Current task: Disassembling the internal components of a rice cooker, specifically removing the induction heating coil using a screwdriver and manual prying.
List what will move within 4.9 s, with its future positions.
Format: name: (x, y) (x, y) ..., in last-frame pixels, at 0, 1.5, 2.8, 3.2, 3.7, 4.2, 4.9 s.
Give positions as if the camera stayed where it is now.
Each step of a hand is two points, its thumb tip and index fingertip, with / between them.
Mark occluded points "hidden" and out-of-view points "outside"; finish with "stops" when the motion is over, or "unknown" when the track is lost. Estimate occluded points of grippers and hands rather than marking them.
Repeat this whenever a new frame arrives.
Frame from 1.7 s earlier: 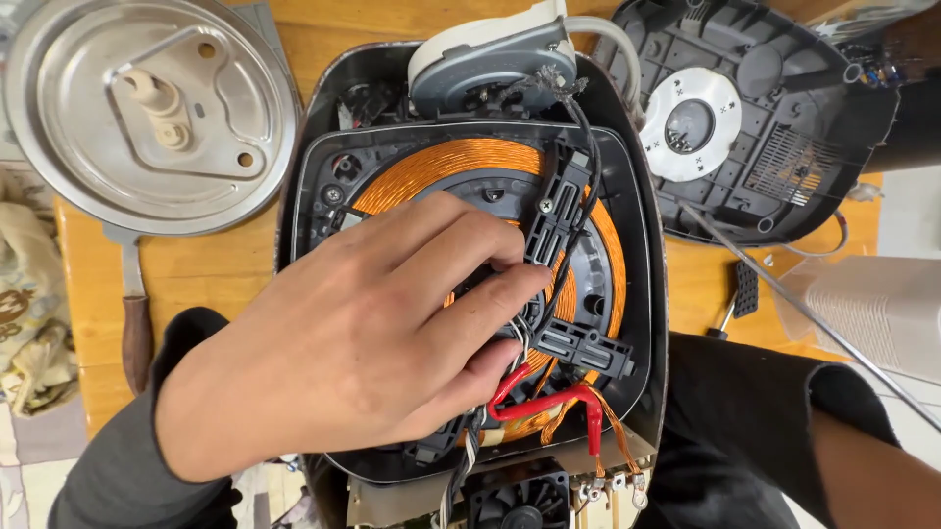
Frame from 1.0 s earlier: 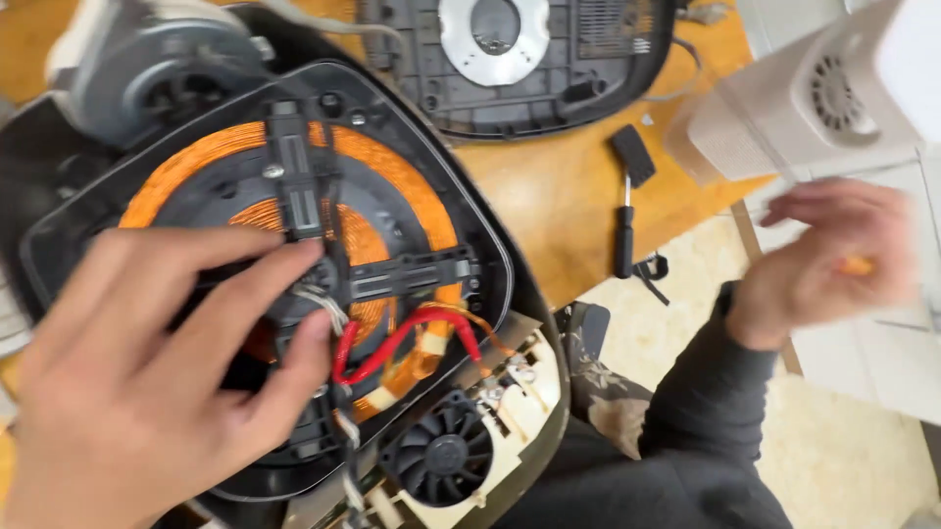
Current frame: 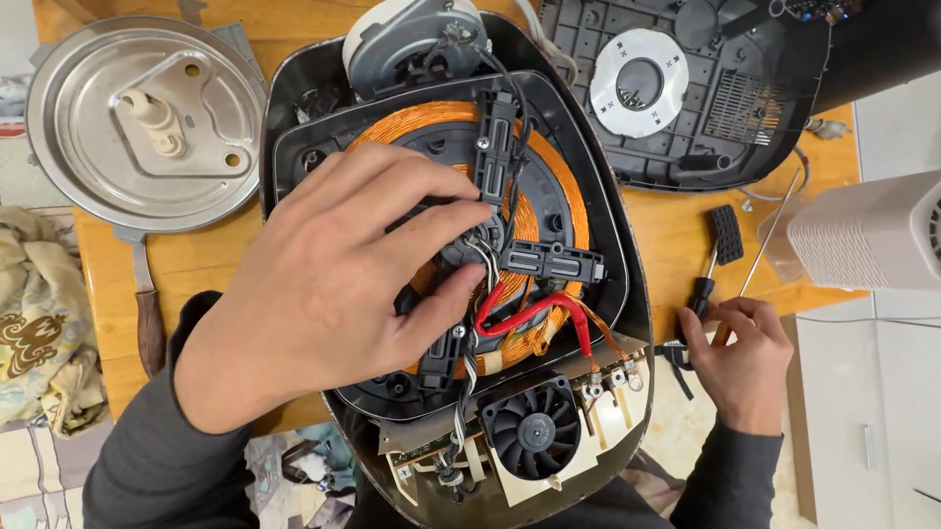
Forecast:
black-handled screwdriver: (701, 294) hidden outside (649, 12) (630, 1) (610, 8) outside
long thin screwdriver with orange handle: (753, 270) hidden hidden hidden (681, 243) stops
left hand: (481, 264)/(479, 215) (430, 213)/(442, 186) (452, 134)/(497, 110) (452, 142)/(501, 113) (448, 144)/(490, 121) stops

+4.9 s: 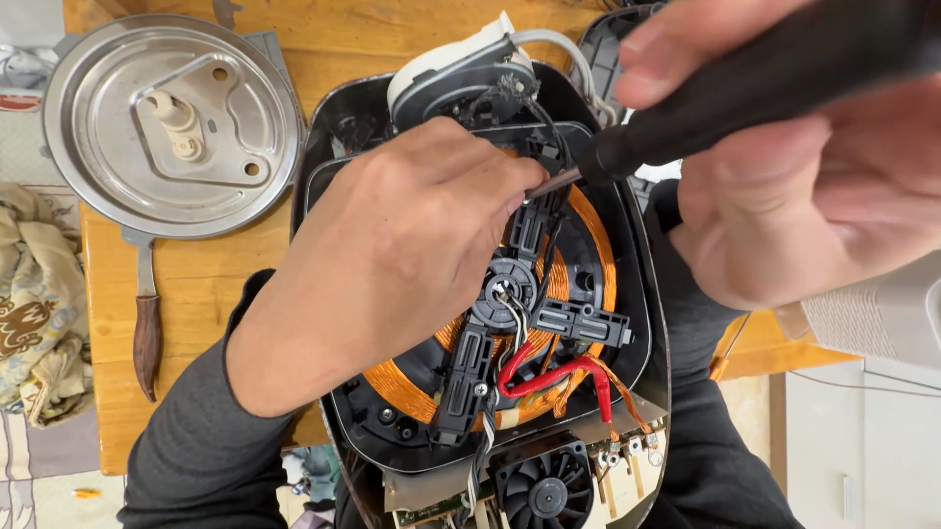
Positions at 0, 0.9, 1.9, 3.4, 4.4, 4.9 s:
black-handled screwdriver: (728, 97) (736, 92) (762, 106) (579, 213) (585, 208) (571, 219)
left hand: (498, 192)/(535, 176) (515, 191)/(537, 175) (503, 194)/(555, 158) (413, 180)/(416, 214) (382, 258)/(376, 264) (388, 257)/(380, 266)
right hand: (747, 172)/(940, 27) (729, 177)/outside (772, 158)/(915, 5) (590, 199)/(524, 207) (578, 173)/(543, 196) (577, 207)/(552, 196)

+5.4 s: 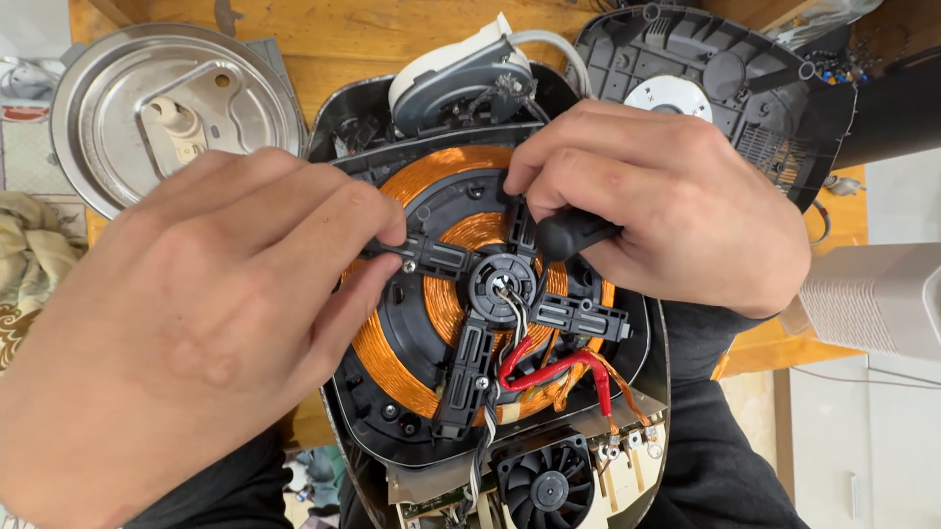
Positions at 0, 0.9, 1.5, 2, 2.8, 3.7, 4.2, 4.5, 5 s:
black-handled screwdriver: (576, 232) (575, 249) (573, 266) (476, 251) (527, 221) (534, 253) (511, 228) (532, 200) (460, 317)
left hand: (374, 247)/(366, 242) (387, 273)/(386, 236) (364, 264)/(352, 289) (370, 261)/(361, 278) (386, 265)/(363, 289) (401, 279)/(377, 283) (407, 285)/(379, 273) (406, 283)/(371, 279) (351, 278)/(354, 287)
right hand: (598, 197)/(558, 210) (728, 76)/(750, 48) (777, 325)/(720, 229) (645, 304)/(626, 212) (552, 284)/(480, 141) (582, 273)/(599, 116) (673, 282)/(645, 140) (718, 272)/(664, 128) (404, 308)/(437, 287)

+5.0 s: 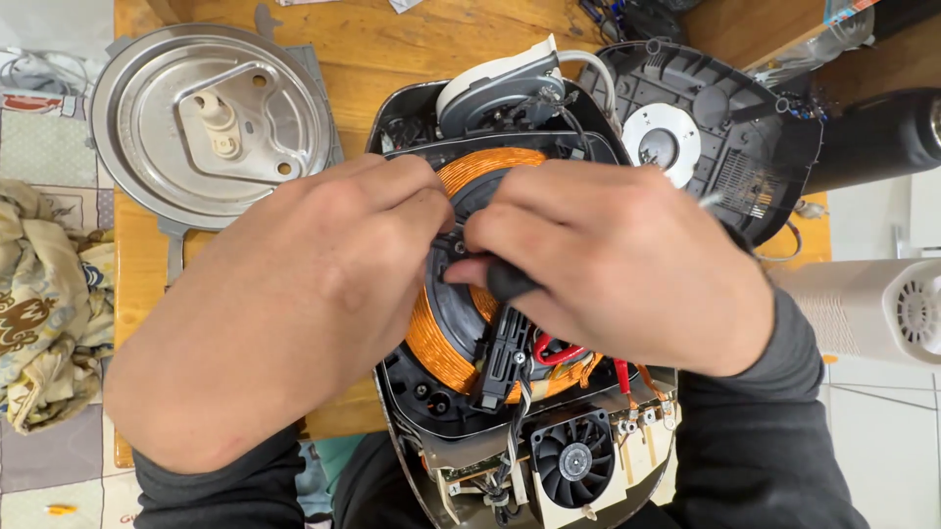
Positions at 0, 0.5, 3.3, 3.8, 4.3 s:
black-handled screwdriver: (515, 279) (511, 261) hidden hidden (694, 415)
left hand: (405, 250)/(408, 258) (426, 260)/(427, 275) (643, 195)/(612, 202) (456, 372)/(429, 370) (499, 373)/(475, 395)
right hand: (466, 270)/(494, 253) (511, 238)/(476, 182) unknown

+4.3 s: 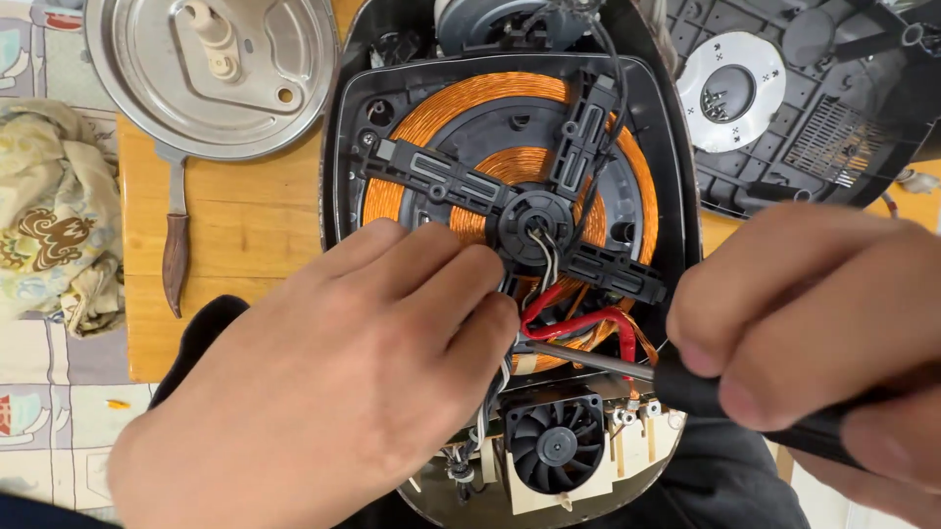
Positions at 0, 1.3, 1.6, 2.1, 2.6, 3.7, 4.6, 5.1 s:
black-handled screwdriver: (720, 400) (690, 491) (718, 459) (718, 485) (686, 437) (659, 425) (641, 496) (648, 506)
left hand: (483, 323)/(453, 344) (478, 331)/(455, 356) (473, 325)/(457, 351) (476, 322)/(456, 349) (469, 315)/(449, 346) (448, 326)/(436, 349) (453, 319)/(429, 357) (458, 323)/(439, 353)
right hand: (762, 378)/(766, 392) (630, 463)/(586, 390) (674, 461)/(624, 374) outside/(662, 389) (623, 506)/(616, 347) (581, 466)/(534, 337) outside/(540, 356) unknown

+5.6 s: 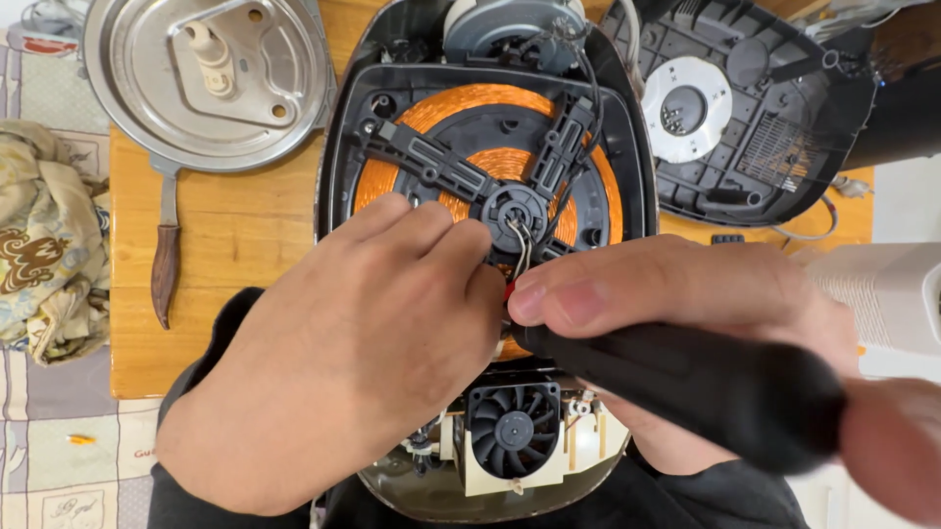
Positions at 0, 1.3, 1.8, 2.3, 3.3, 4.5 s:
black-handled screwdriver: (676, 379) (684, 392) (669, 385) (678, 377) (682, 375) (723, 357)
left hand: (462, 301)/(440, 342) (463, 320)/(434, 347) (467, 323)/(429, 346) (469, 325)/(424, 348) (453, 312)/(432, 337) (445, 293)/(427, 329)
right hand: (605, 373)/(548, 299) (580, 383)/(556, 321) (616, 415)/(572, 312) (610, 426)/(611, 291) (596, 420)/(598, 309) (652, 382)/(616, 297)

